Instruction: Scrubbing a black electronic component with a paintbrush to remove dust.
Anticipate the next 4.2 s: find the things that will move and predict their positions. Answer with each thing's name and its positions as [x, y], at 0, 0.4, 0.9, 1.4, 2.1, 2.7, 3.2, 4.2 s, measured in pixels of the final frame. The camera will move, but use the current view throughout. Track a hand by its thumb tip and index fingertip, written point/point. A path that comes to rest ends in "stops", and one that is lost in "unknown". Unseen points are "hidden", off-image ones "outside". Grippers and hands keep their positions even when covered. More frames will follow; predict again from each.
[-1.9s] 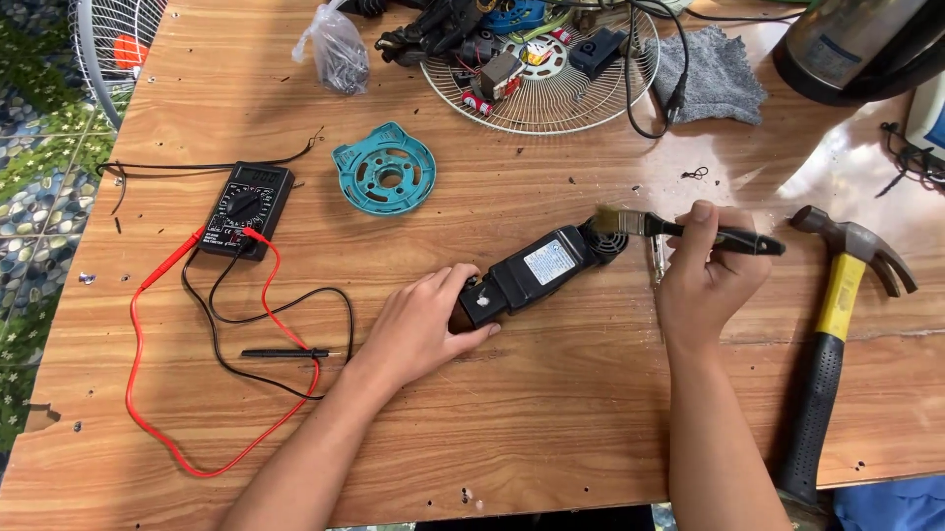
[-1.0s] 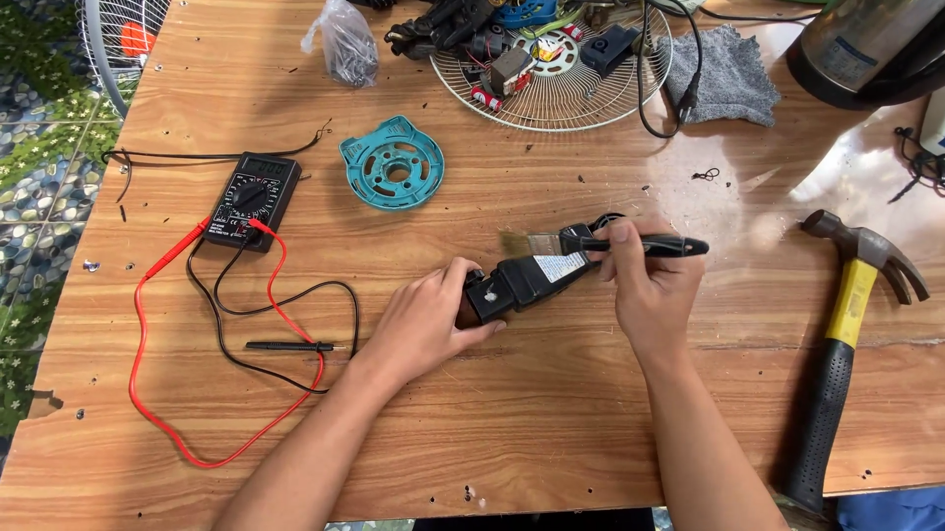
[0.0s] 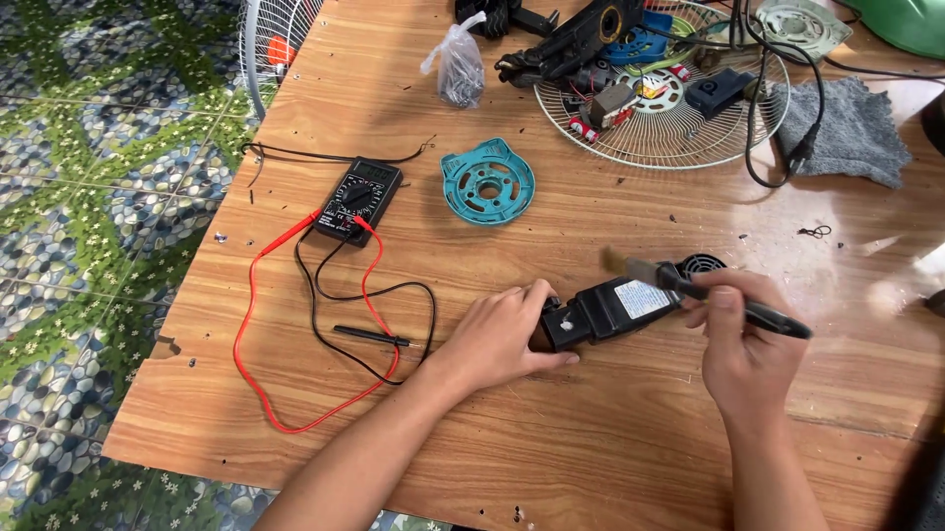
black-handled paintbrush: [700, 292] [693, 294] [718, 285] [754, 302] [783, 291] [712, 309] [673, 322] [782, 296]
right hand: [725, 285]/[702, 282] [715, 282]/[688, 283] [705, 268]/[709, 268] [769, 285]/[754, 293] [792, 281]/[776, 288] [719, 299]/[699, 302] [671, 318]/[666, 314] [793, 288]/[784, 289]

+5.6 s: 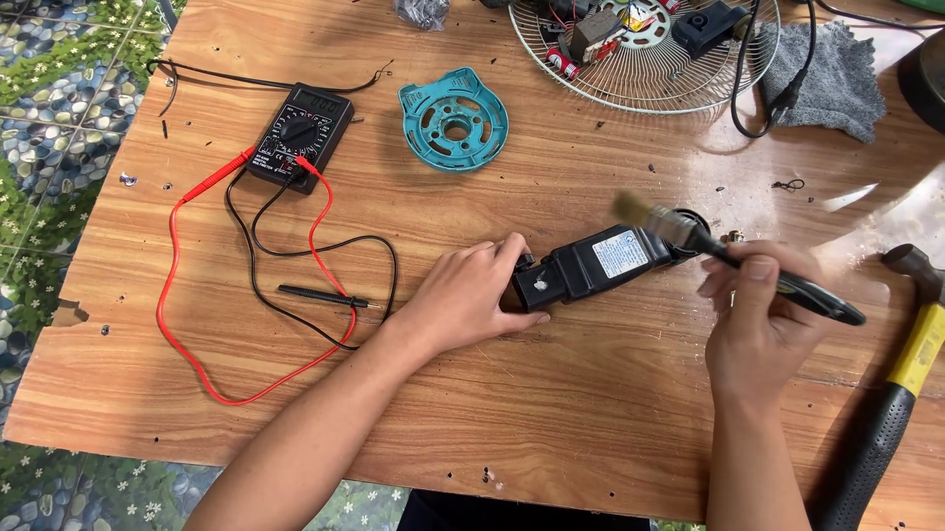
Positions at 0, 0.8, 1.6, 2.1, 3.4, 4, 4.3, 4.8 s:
black-handled paintbrush: [734, 258] [677, 272] [759, 269] [750, 256] [756, 280] [759, 275] [703, 283] [745, 268]
left hand: [548, 327]/[516, 266] [554, 328]/[522, 264] [553, 325]/[518, 265] [552, 326]/[522, 263] [563, 294]/[510, 288] [545, 311]/[537, 269] [547, 314]/[535, 271] [543, 311]/[532, 278]
right hand: [762, 258]/[741, 255] [683, 263]/[672, 259] [798, 247]/[756, 265] [778, 240]/[745, 251] [790, 260]/[749, 272] [794, 263]/[753, 266] [726, 273]/[694, 273] [773, 254]/[739, 258]

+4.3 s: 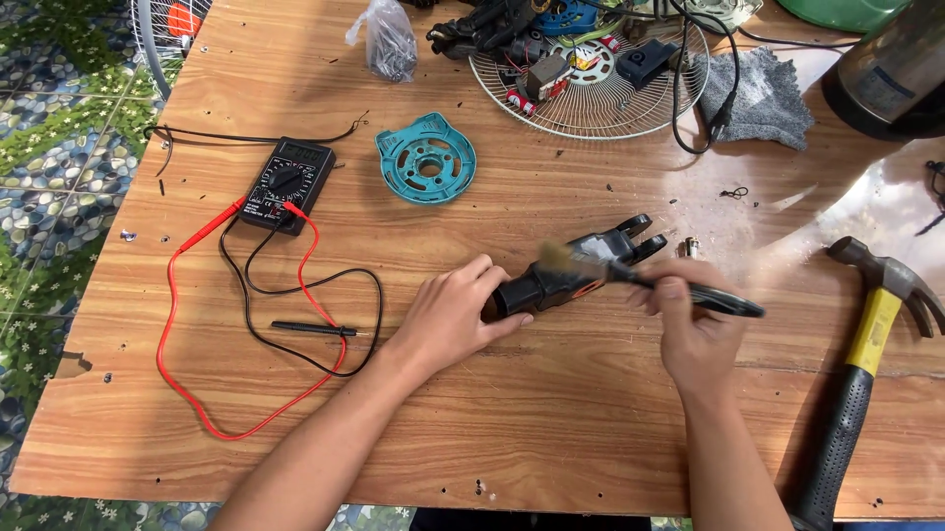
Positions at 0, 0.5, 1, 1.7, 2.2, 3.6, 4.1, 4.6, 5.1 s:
black-handled paintbrush: [650, 282] [687, 266] [713, 240] [694, 274] [712, 285] [719, 274] [709, 267] [704, 258] [723, 271]
right hand: [666, 271]/[641, 274] [708, 251]/[681, 258] [721, 242]/[706, 234] [728, 258]/[686, 265] [748, 271]/[699, 276] [751, 258]/[703, 263] [742, 265]/[706, 260] [730, 266]/[701, 250] [761, 271]/[717, 264]

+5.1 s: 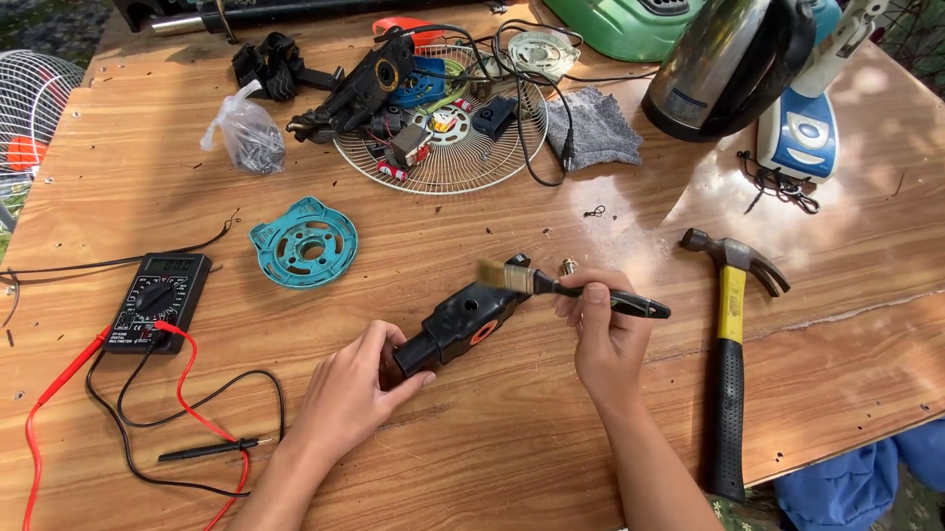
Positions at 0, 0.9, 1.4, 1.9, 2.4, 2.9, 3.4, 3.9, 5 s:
black-handled paintbrush: [571, 291] [581, 301] [591, 300] [591, 299] [589, 294] [580, 288] [572, 293] [567, 299] [573, 291]
right hand: [597, 285]/[567, 285] [612, 304]/[580, 293] [629, 305]/[591, 295] [624, 303]/[591, 292] [622, 292]/[588, 283] [602, 271]/[570, 281] [595, 281]/[565, 284] [589, 295]/[558, 290] [597, 283]/[565, 286]

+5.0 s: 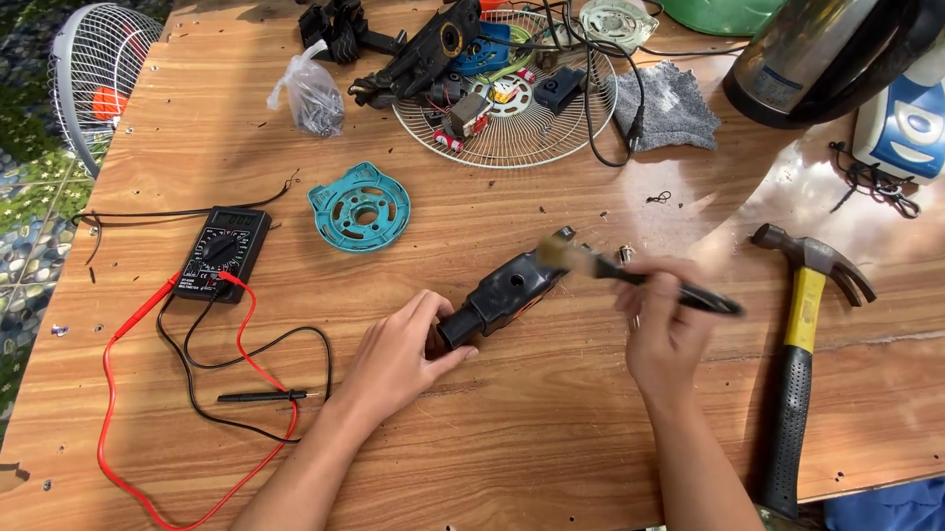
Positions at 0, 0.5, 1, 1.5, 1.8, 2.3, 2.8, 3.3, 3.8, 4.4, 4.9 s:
black plastic fan neck with label: [511, 288] [509, 285] [507, 287] [509, 286] [509, 284] [508, 283] [517, 299] [511, 297] [514, 298] [517, 303] [527, 316]
black-handled paintbrush: [636, 277] [636, 278] [634, 279] [612, 277] [599, 270] [622, 254] [630, 265] [632, 268] [623, 275] [623, 279] [639, 277]
left hand: [464, 353]/[449, 316] [465, 352]/[450, 315] [464, 356]/[449, 316] [465, 353]/[449, 314] [466, 353]/[447, 319] [465, 356]/[445, 322] [446, 345]/[449, 309] [475, 360]/[455, 323] [446, 346]/[445, 315] [482, 374]/[459, 328] [486, 377]/[467, 332]
right hand: [665, 271]/[628, 272] [664, 270]/[627, 270] [664, 269]/[625, 270] [633, 262]/[600, 269] [607, 257]/[593, 261] [638, 245]/[617, 243] [653, 249]/[632, 257] [655, 257]/[645, 260] [643, 261]/[630, 262] [649, 259]/[630, 267] [669, 264]/[647, 272]

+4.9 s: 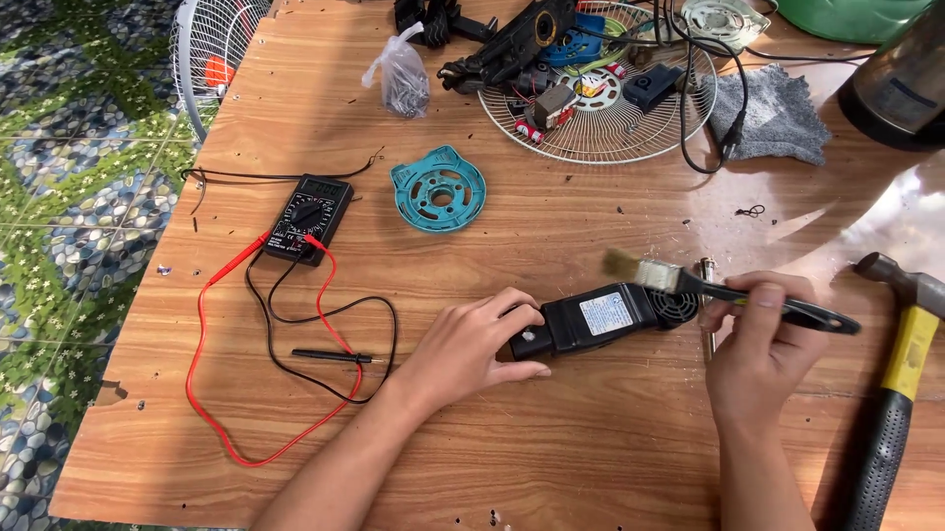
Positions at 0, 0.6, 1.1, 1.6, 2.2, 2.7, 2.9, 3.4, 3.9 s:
black-handled paintbrush: [729, 294] [680, 309] [707, 298] [705, 300] [687, 293] [717, 292] [739, 304] [710, 306] [705, 309]
right hand: [768, 283]/[739, 289] [702, 286]/[677, 303] [728, 279]/[702, 292] [723, 285]/[703, 291] [702, 283]/[683, 289] [742, 283]/[722, 283] [780, 289]/[742, 300] [736, 282]/[709, 297] [732, 286]/[706, 301]

